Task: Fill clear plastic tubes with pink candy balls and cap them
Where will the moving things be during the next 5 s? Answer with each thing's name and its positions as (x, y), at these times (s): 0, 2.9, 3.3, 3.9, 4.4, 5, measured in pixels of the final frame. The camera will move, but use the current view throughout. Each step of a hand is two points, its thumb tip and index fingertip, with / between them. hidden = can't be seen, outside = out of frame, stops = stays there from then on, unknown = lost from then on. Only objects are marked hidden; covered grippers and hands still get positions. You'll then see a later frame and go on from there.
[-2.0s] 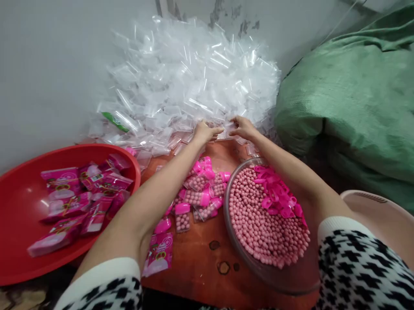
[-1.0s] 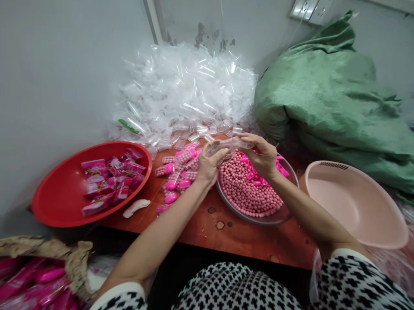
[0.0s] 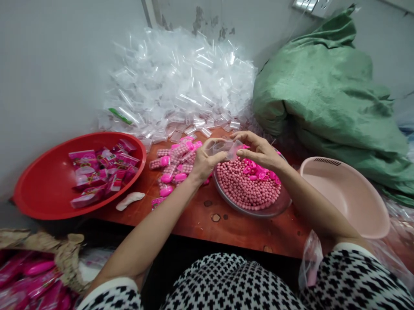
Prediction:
clear plastic tube: (226, 150) (248, 174) (250, 170) (260, 176) (260, 173) (256, 172)
left hand: (229, 153)/(224, 143) (241, 177)/(237, 178) (244, 172)/(245, 171) (260, 181)/(253, 178) (258, 170)/(249, 164) (259, 169)/(250, 164)
right hand: (236, 153)/(232, 142) (235, 186)/(239, 166) (270, 176)/(266, 171) (261, 178)/(255, 170) (269, 183)/(268, 179) (260, 177)/(260, 176)

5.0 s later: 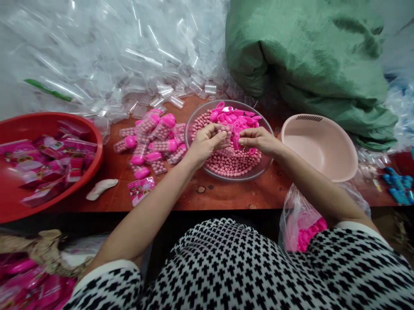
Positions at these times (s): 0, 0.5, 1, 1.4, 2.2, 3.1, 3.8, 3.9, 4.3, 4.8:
clear plastic tube: (223, 134) (222, 136) (225, 141) (225, 144) (222, 134) hidden (152, 130) stops
clear plastic tube: hidden hidden hidden hidden hidden (224, 146) (240, 137) (242, 126) (226, 134) (229, 137)
pink plastic cap: (236, 139) (235, 130) (231, 133) (228, 138) (224, 123) hidden (156, 120) stops
left hand: (232, 133)/(225, 131) (232, 136)/(229, 131) (230, 143)/(234, 142) (232, 147)/(232, 153) (229, 133)/(222, 131) (174, 123)/(166, 112) (247, 141)/(245, 134) (247, 131)/(242, 125) (235, 137)/(225, 133) (237, 142)/(232, 137)
right hand: (235, 143)/(238, 143) (234, 132)/(236, 127) (235, 143)/(234, 143) (234, 147)/(230, 143) (223, 144)/(219, 112) (229, 154)/(228, 147) (244, 140)/(246, 137) (249, 131)/(251, 132) (252, 147)/(253, 152) (235, 141)/(242, 136)

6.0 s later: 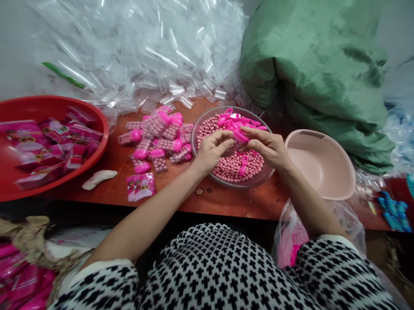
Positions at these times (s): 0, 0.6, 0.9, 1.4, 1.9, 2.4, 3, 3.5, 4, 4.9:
clear plastic tube: (234, 143) (241, 151) (234, 143) (181, 124) (161, 128) stops
clear plastic tube: hidden hidden hidden (229, 149) (227, 150) (236, 145) (236, 144) (233, 143) (231, 143) (238, 143)
pink plastic cap: (240, 136) (246, 145) (237, 135) (187, 115) (166, 120) stops
pink plastic cap: (243, 164) (243, 164) (243, 164) (243, 164) (243, 164) (243, 164) (245, 165) (253, 133) (245, 139) (252, 138)
left hand: (237, 141)/(235, 138) (239, 148)/(242, 146) (231, 142)/(235, 138) (185, 120)/(185, 116) (204, 131)/(206, 120) (237, 147)/(239, 145) (239, 147)/(234, 142) (243, 146)/(238, 142) (240, 139)/(235, 137) (242, 147)/(243, 140)
right hand: (246, 146)/(236, 133) (243, 141)/(234, 143) (231, 126)/(221, 137) (231, 143)/(235, 143) (225, 150)/(228, 147) (235, 154)/(238, 145) (250, 158)/(244, 157) (250, 136)/(245, 135) (247, 141)/(238, 132) (252, 141)/(248, 133)

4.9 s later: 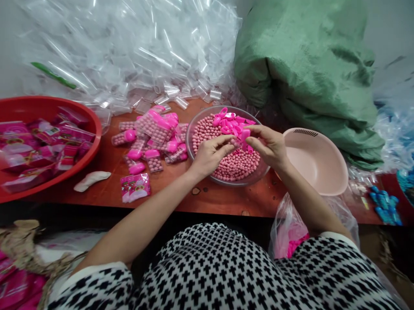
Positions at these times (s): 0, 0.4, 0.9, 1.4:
pink plastic cap: (245, 136) (237, 148) (237, 136) (237, 142)
left hand: (236, 146)/(237, 139) (235, 150)/(239, 146) (230, 138)/(229, 134) (232, 144)/(235, 140)
right hand: (245, 139)/(241, 132) (238, 150)/(239, 151) (257, 151)/(244, 136) (233, 139)/(230, 143)

